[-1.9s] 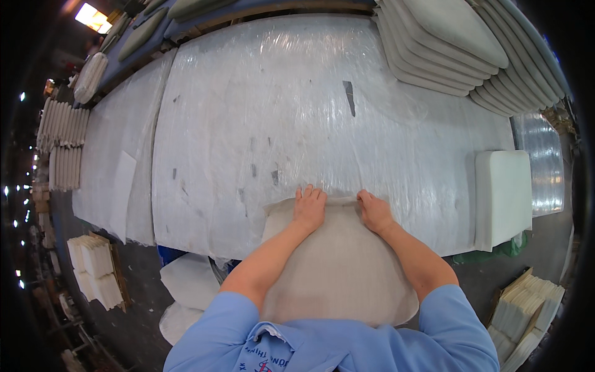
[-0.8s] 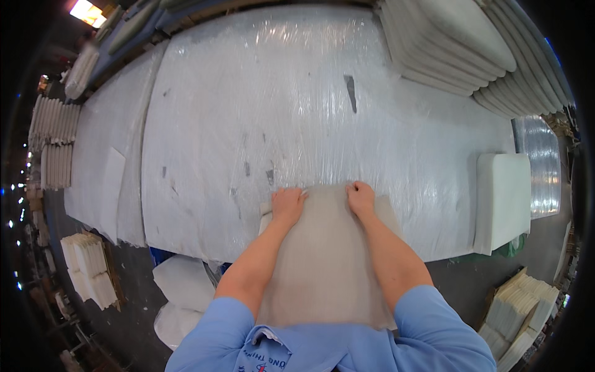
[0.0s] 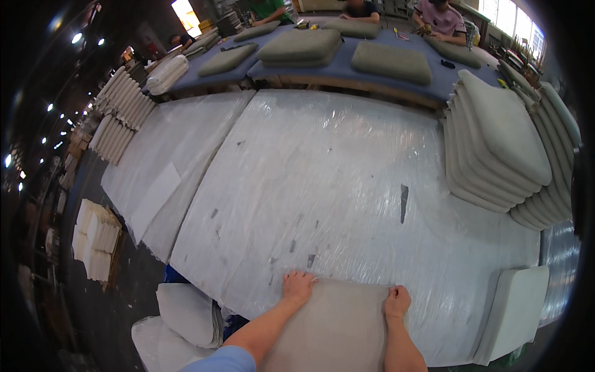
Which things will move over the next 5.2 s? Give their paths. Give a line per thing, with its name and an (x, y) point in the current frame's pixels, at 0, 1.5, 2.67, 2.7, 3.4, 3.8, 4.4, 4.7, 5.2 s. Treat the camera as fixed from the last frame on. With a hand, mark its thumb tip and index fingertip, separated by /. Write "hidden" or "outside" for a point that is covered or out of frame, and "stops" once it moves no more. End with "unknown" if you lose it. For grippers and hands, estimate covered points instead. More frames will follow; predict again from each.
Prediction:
beige fabric-covered seat cushion: (333, 333) (337, 341) (335, 348) (334, 348) (331, 356) (362, 367) (400, 345) (371, 336) (368, 330)
left hand: (316, 281)/(311, 279) (248, 313)/(266, 324) (238, 310)/(256, 314) (236, 311)/(255, 315) (225, 300)/(260, 312) (257, 326)/(294, 335) outside outside outside/(366, 335)
right hand: (391, 289)/(392, 289) (441, 347)/(428, 335) (438, 341)/(411, 336) (437, 339)/(409, 335) (451, 361)/(423, 353) (448, 363)/(429, 362) (378, 355)/(360, 338) (370, 357)/(357, 331) (369, 360)/(382, 328)

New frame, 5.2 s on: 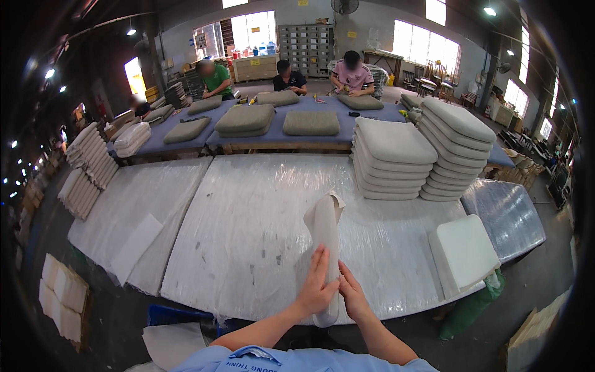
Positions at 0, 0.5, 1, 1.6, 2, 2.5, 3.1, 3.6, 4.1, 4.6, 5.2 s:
beige fabric-covered seat cushion: (326, 253) (318, 257) (317, 256) (320, 255) (321, 254) (323, 251) (319, 254) (321, 256) (345, 266) (335, 289) (317, 293)
left hand: (335, 281)/(325, 249) (326, 218)/(308, 202) (326, 217)/(313, 199) (332, 212)/(317, 196) (324, 191)/(331, 196) (326, 187)/(325, 192) (322, 190)/(323, 197) (336, 214)/(324, 196) (323, 270)/(321, 264) (280, 270)/(273, 272) (272, 289)/(267, 291)
right hand: (339, 277)/(338, 261) (328, 281)/(330, 263) (335, 210)/(338, 199) (330, 184)/(327, 192) (338, 187)/(334, 193) (340, 189)/(336, 195) (332, 189)/(331, 199) (341, 189)/(338, 195) (361, 262)/(378, 242) (398, 282)/(397, 276) (378, 283)/(379, 282)

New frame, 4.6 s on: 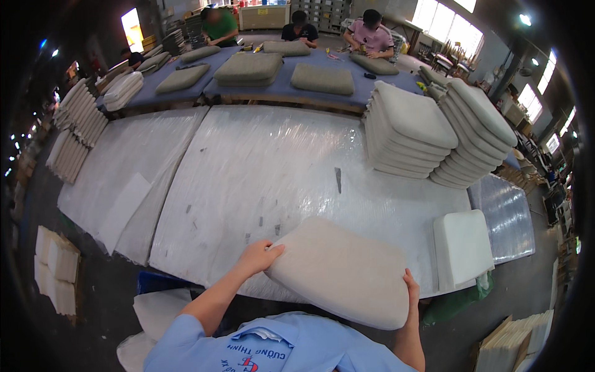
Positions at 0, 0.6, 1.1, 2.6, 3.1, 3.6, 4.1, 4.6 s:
beige fabric-covered seat cushion: (339, 273) (320, 276) (322, 286) (334, 252) (335, 251) (344, 255) (379, 255) (367, 260)
left hand: (282, 248)/(272, 247) (271, 269)/(264, 267) (284, 261)/(271, 255) (255, 223)/(271, 227) (254, 223)/(271, 230) (289, 242)/(288, 233) (377, 268)/(385, 239) (380, 280)/(385, 249)
right hand: (405, 274)/(402, 265) (386, 273)/(384, 269) (358, 269)/(360, 267) (415, 240)/(390, 239) (415, 239)/(388, 240) (415, 243)/(386, 240) (407, 246)/(382, 241) (382, 264)/(368, 259)

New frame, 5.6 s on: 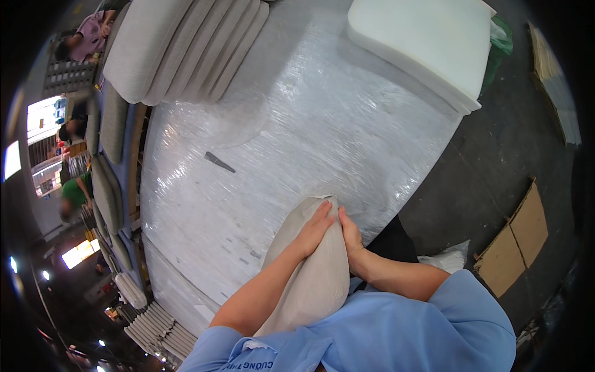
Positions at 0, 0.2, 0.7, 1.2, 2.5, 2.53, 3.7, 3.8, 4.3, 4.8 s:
beige fabric-covered seat cushion: (314, 274) (316, 274) (312, 275) (305, 280) (245, 287) (245, 283) (249, 270) (247, 272) (249, 258) (251, 270)
left hand: (331, 216)/(330, 204) (329, 211)/(329, 199) (315, 207)/(317, 200) (271, 305)/(271, 298) (206, 271)/(186, 248) (202, 267)/(183, 242) (169, 232)/(178, 217) (165, 231)/(177, 219) (164, 212)/(184, 211) (168, 224)/(182, 213)
right hand: (343, 206)/(324, 211) (342, 202)/(325, 208) (349, 193)/(331, 201) (337, 238)/(317, 248) (187, 260)/(174, 242) (180, 251)/(169, 229) (170, 214)/(178, 213) (163, 213)/(175, 213) (158, 198)/(174, 194) (158, 211)/(170, 208)

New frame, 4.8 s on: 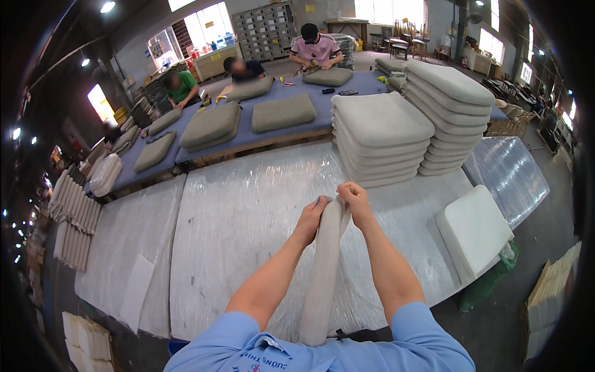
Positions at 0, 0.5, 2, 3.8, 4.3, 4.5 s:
beige fabric-covered seat cushion: (322, 272) (323, 270) (321, 325) (335, 342) (322, 336) (321, 334)
left hand: (324, 196)/(333, 203) (330, 193)/(337, 202) (245, 330)/(249, 325) (324, 292)/(325, 289) (306, 293)/(304, 291) (304, 290)/(305, 289)
right hand: (338, 186)/(337, 193) (339, 190)/(337, 198) (397, 302)/(387, 303) (353, 289)/(354, 288) (349, 278)/(350, 277) (349, 277)/(349, 277)

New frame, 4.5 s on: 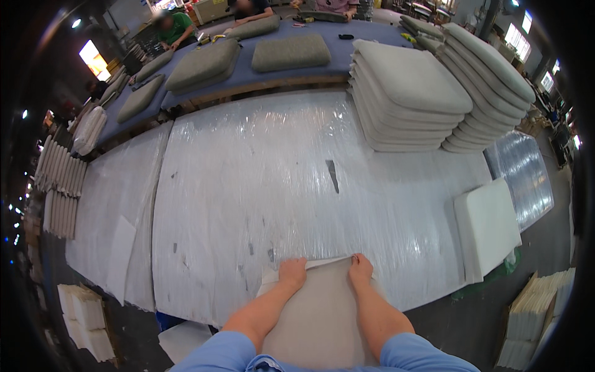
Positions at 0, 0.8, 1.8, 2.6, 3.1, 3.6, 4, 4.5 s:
beige fabric-covered seat cushion: (316, 318) (320, 307) (315, 320) (310, 311) (311, 274) (322, 286) (331, 281) (313, 281)
left hand: (301, 266)/(302, 264) (307, 267)/(305, 265) (272, 266)/(270, 267) (247, 304)/(247, 280) (311, 306)/(284, 261) (329, 308)/(307, 265) (339, 312)/(323, 256) (297, 307)/(287, 268)
right hand: (353, 255)/(353, 255) (352, 254)/(351, 254) (362, 252)/(363, 255) (373, 290)/(377, 280) (332, 276)/(335, 267) (333, 264)/(345, 231) (352, 200)/(356, 180) (370, 212)/(375, 210)

